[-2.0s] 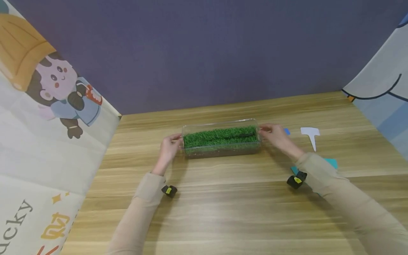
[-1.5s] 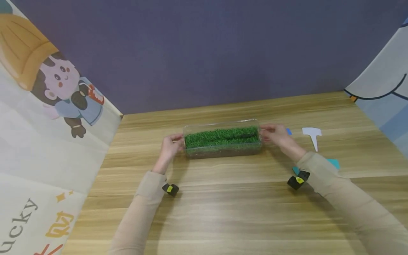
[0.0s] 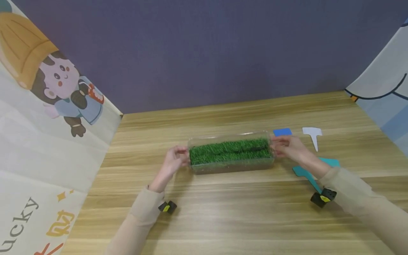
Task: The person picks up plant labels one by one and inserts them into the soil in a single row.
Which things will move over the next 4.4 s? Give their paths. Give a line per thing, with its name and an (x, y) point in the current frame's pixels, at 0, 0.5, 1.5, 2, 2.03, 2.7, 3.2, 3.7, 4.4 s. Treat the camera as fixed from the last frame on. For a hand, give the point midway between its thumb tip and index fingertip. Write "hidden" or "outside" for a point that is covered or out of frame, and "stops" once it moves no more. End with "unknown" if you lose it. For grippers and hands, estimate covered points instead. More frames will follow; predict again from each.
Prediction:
blue T-shaped plant label: (283, 133) (283, 133) (283, 133) (283, 133) (283, 133) (283, 133) (283, 133) (281, 125) (280, 125)
right hand: (275, 142) (278, 148) (278, 148) (282, 145) (282, 144) (285, 128) (281, 121) (280, 124) (280, 126)

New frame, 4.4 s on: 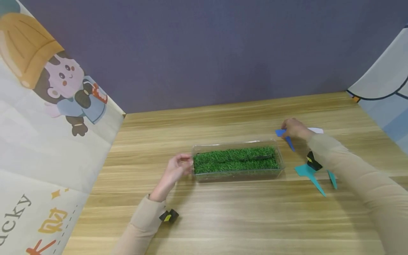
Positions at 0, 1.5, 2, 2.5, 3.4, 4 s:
blue T-shaped plant label: (284, 135) (284, 139) (284, 134) (281, 126) (269, 106) (253, 110)
right hand: (285, 132) (291, 132) (289, 126) (286, 117) (274, 100) (257, 106)

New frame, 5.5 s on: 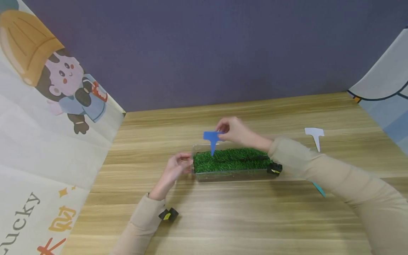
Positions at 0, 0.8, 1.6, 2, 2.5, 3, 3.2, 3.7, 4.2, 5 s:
blue T-shaped plant label: (213, 138) (202, 148) (200, 152) (200, 154) stops
right hand: (219, 136) (206, 146) (204, 151) (204, 153) (204, 156) (203, 157) (203, 157) (202, 156) (203, 154) (212, 153)

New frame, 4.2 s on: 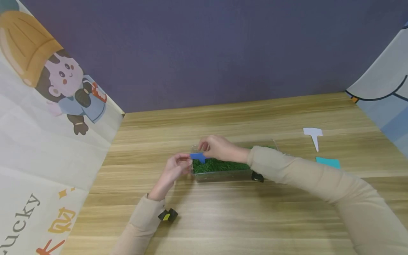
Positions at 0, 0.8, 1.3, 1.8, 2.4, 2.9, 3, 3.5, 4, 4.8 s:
right hand: (203, 154) (212, 152) (227, 147) (240, 143) (260, 137) (276, 137) (278, 137) (289, 143) (295, 148) (300, 160)

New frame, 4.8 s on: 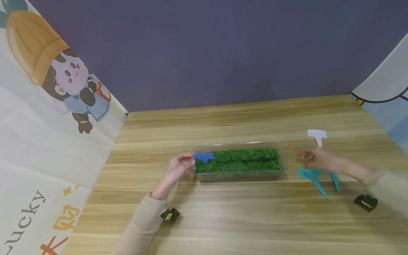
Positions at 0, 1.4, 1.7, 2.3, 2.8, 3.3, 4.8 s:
teal T-shaped plant label: (312, 175) (310, 174) (310, 173) (308, 173) (308, 173) (309, 168) (304, 136)
right hand: (304, 161) (308, 172) (308, 172) (312, 168) (312, 167) (313, 162) (312, 131)

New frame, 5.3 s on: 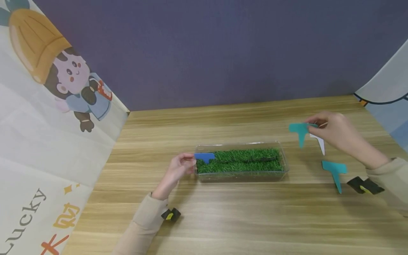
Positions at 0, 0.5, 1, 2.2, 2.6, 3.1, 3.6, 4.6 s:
teal T-shaped plant label: (302, 130) (290, 129) (278, 131) (251, 140) (245, 141) (237, 145) (231, 147) (226, 152)
right hand: (311, 125) (299, 125) (285, 128) (258, 137) (251, 138) (242, 141) (236, 145) (232, 150)

